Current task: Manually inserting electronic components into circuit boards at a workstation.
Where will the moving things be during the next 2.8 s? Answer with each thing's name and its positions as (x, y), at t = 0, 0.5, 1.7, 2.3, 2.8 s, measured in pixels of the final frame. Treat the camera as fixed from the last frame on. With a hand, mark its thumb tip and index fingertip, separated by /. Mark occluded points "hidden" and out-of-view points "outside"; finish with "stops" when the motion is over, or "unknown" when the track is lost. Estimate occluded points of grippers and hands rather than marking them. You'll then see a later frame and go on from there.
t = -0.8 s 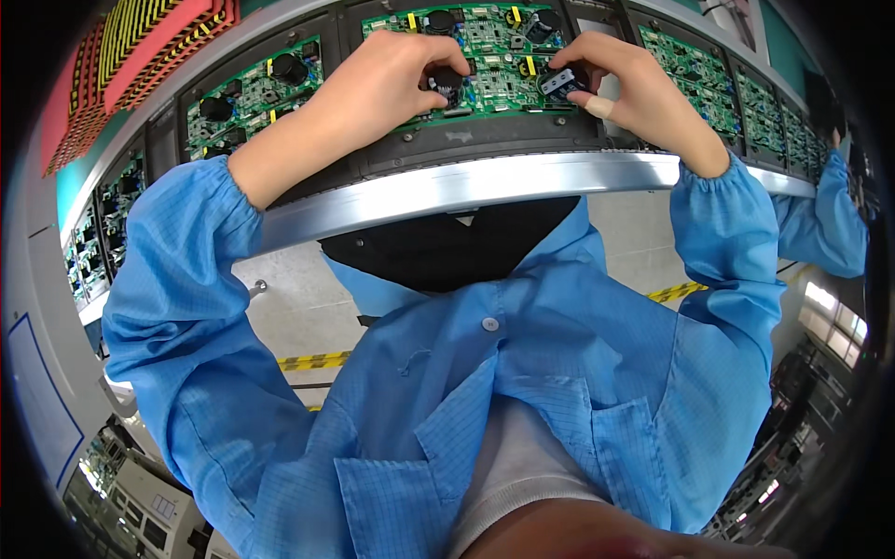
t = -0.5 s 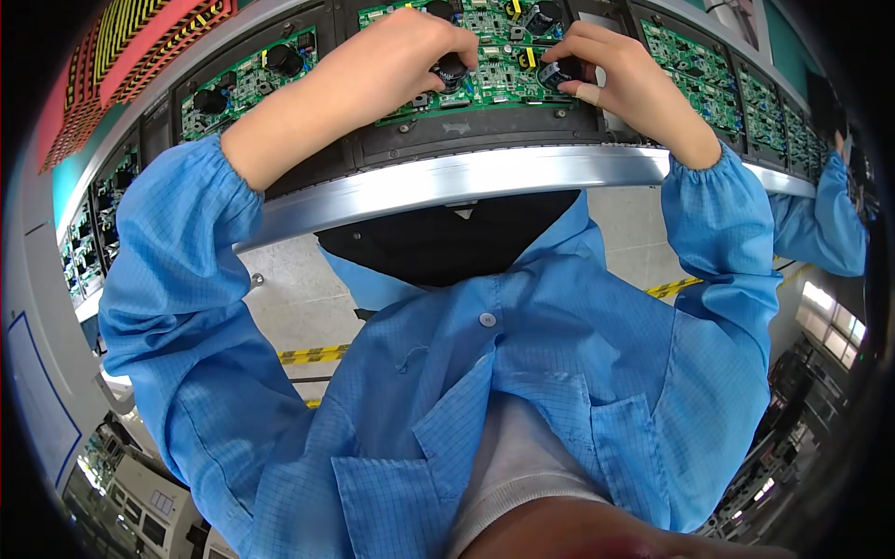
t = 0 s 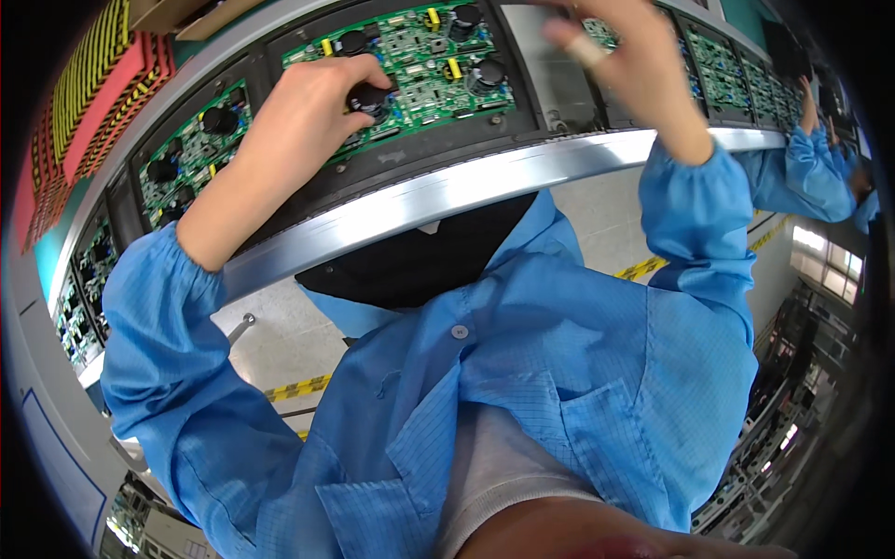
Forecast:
black cylindrical capacitor: (368, 98) (364, 115) hidden (440, 66) (440, 66)
left hand: (364, 116)/(377, 79) (353, 130)/(378, 98) unknown
right hand: (560, 15)/outside outside (693, 65)/(696, 56) (677, 79)/(680, 71) (677, 78)/(678, 67)

